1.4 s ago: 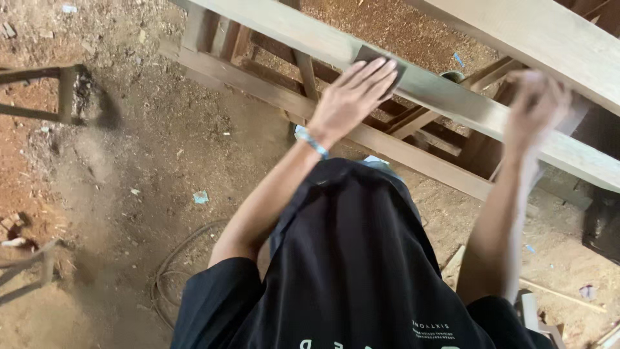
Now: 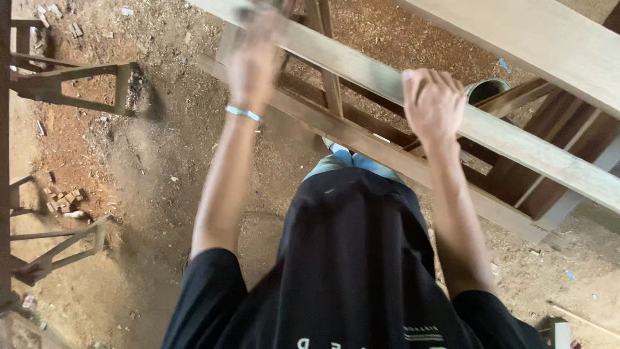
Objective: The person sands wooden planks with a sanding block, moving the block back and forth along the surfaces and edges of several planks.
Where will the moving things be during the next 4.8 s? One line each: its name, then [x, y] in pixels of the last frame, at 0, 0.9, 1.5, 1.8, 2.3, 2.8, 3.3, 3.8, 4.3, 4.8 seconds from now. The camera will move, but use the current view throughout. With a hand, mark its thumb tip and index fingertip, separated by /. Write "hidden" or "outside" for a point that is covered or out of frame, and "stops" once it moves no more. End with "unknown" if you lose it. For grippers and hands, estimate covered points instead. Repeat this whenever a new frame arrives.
dark sandpaper sheet: [260, 19] [331, 62] [287, 58] [187, 22] [195, 16] [171, 18] [224, 41] [255, 53] [320, 83] [382, 78]
left hand: [266, 39]/[270, 19] [353, 78]/[360, 56] [279, 74]/[301, 50] [201, 40]/[202, 11] [204, 35]/[206, 9] [194, 35]/[187, 9] [236, 57]/[244, 38] [258, 69]/[271, 53] [321, 102]/[329, 85] [389, 104]/[407, 83]
right hand: [412, 68]/[413, 86] [411, 85]/[412, 93] [363, 47]/[357, 55] [330, 43]/[332, 55] [334, 44]/[339, 63] [336, 50]/[336, 64] [339, 49]/[337, 65] [342, 48]/[341, 66] [374, 53]/[362, 63] [516, 151]/[540, 147]

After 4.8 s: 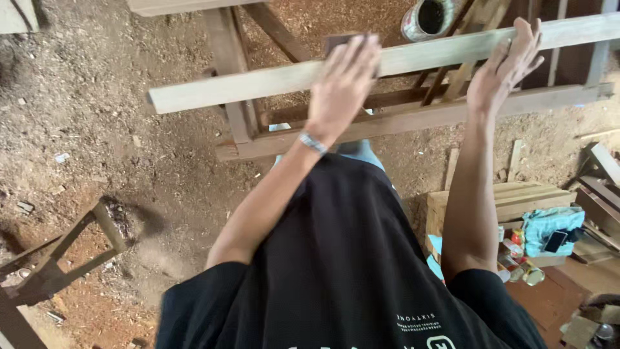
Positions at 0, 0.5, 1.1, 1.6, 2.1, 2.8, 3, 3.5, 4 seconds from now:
dark sandpaper sheet: [351, 54] [312, 73] [427, 40] [357, 91] [389, 134] [387, 128] [390, 119] [393, 96] [398, 97]
long pale wooden plank: [417, 57] [417, 57] [417, 57] [417, 57] [370, 47] [369, 63] [347, 97] [330, 114] [339, 123]
left hand: [370, 73]/[378, 44] [334, 96]/[342, 70] [441, 65]/[451, 41] [343, 58]/[334, 58] [326, 36]/[305, 25] [327, 77]/[302, 57] [311, 108]/[288, 85] [298, 146]/[278, 93] [310, 157]/[288, 106]
right hand: [510, 39]/[530, 21] [519, 49]/[541, 27] [495, 56]/[522, 30] [379, 83]/[375, 72] [407, 105]/[396, 113] [381, 117]/[381, 109] [389, 108]/[393, 104] [393, 87]/[406, 75] [394, 85]/[408, 80]

